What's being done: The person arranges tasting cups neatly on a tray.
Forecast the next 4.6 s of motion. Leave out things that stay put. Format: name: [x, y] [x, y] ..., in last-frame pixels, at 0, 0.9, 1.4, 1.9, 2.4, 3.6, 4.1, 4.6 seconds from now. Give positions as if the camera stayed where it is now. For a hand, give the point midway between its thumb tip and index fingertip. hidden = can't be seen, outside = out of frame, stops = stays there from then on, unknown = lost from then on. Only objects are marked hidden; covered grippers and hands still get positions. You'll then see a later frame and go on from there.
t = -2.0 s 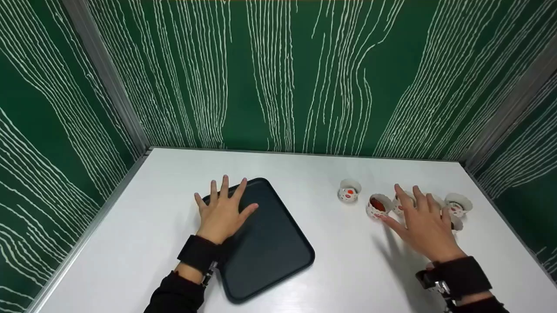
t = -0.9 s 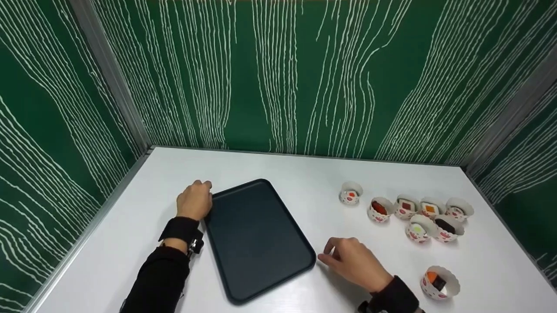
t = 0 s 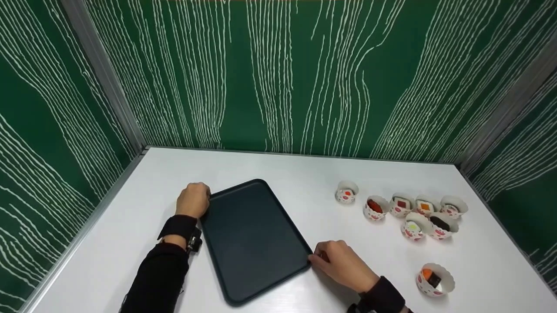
black rectangular tray: [255, 239] [260, 239] [265, 240] [270, 241] [274, 240] [280, 240] stops
left hand: [218, 194] [218, 200] [220, 205] [222, 210] [223, 215] [224, 228] [226, 237] [227, 240]
right hand: [322, 259] [333, 252] [339, 247] [345, 241] [350, 233] [349, 219] [349, 219] [352, 224]

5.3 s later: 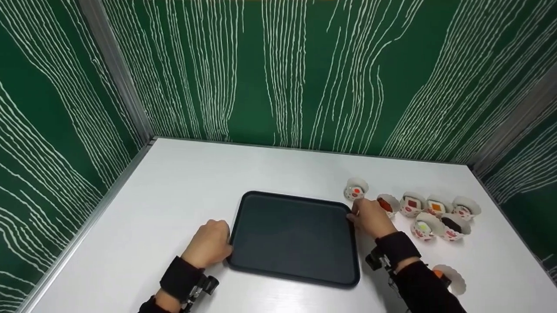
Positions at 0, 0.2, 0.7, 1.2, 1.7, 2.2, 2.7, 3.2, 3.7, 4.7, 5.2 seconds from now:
patterned paper cup with orange and black sushi: [446, 281] [446, 281] [446, 281] [446, 281] [446, 281] [446, 281] [446, 281] [446, 281] [446, 281] [440, 279] [432, 269]
left hand: [236, 244] [237, 246] [237, 249] [239, 251] [239, 251] [240, 251] [241, 252] [241, 253] [240, 252] [244, 245] [248, 231]
right hand: [361, 216] [360, 216] [360, 215] [360, 215] [361, 212] [373, 218] [401, 228] [431, 253] [444, 273] [444, 285] [437, 271]

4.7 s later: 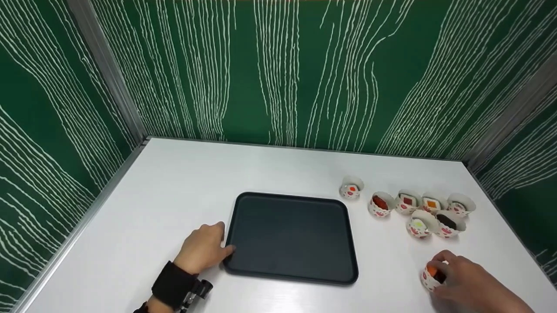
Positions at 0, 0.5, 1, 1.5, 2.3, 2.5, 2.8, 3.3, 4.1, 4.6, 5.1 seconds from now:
patterned paper cup with orange and black sushi: [436, 276] [428, 266] [409, 250] [387, 234] [354, 219] [349, 217] [342, 216] [334, 218] [327, 219] [323, 215] [310, 212]
left hand: [239, 245] [243, 231] [252, 221] [275, 214] [307, 213] [314, 213] [322, 214] [324, 217] [325, 222] [325, 219] [324, 215]
right hand: [441, 282] [433, 268] [415, 248] [390, 226] [359, 214] [353, 211] [346, 214] [337, 216] [331, 216] [331, 214] [331, 209]

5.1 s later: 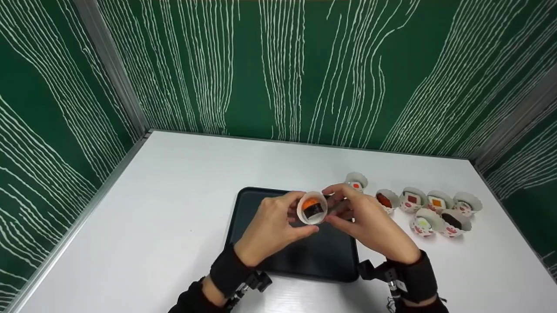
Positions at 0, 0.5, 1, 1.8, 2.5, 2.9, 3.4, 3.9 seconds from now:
patterned paper cup with orange and black sushi: [312, 209] [304, 211] [301, 215] [273, 203] [259, 195] [257, 194] [256, 193] [251, 192]
left hand: [327, 212] [324, 212] [319, 214] [286, 202] [270, 195] stops
right hand: [334, 205] [330, 215] [326, 222] [339, 218] [343, 217] stops

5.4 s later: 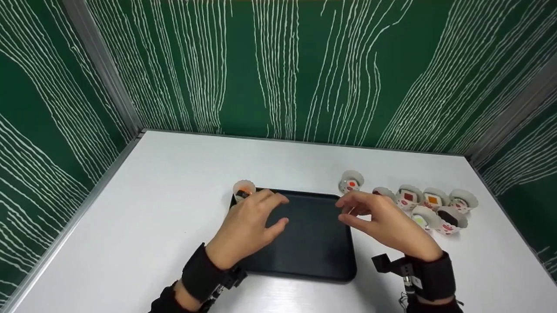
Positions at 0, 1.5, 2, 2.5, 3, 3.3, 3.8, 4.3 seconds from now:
patterned paper cup with red-centered sushi roll: [351, 183] [351, 183] [351, 183] [348, 182] [347, 181] [346, 178] [345, 177] [336, 183]
right hand: [348, 212] [359, 178] [353, 179] [354, 180] [353, 178] [352, 176] [351, 174] [343, 180]

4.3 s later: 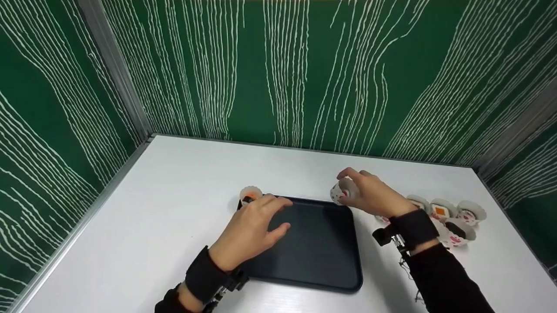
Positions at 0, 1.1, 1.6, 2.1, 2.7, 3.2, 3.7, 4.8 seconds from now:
patterned paper cup with red-centered sushi roll: [344, 192] [321, 214] [311, 222] [309, 226] [308, 227] [308, 225] [307, 223] [298, 229]
left hand: [302, 213] [305, 215] [307, 219] [311, 224] [311, 224] [310, 222] [312, 222] [318, 227]
right hand: [349, 189] [327, 212] [319, 219] [316, 222] [315, 222] [320, 223] [321, 221] [322, 231]

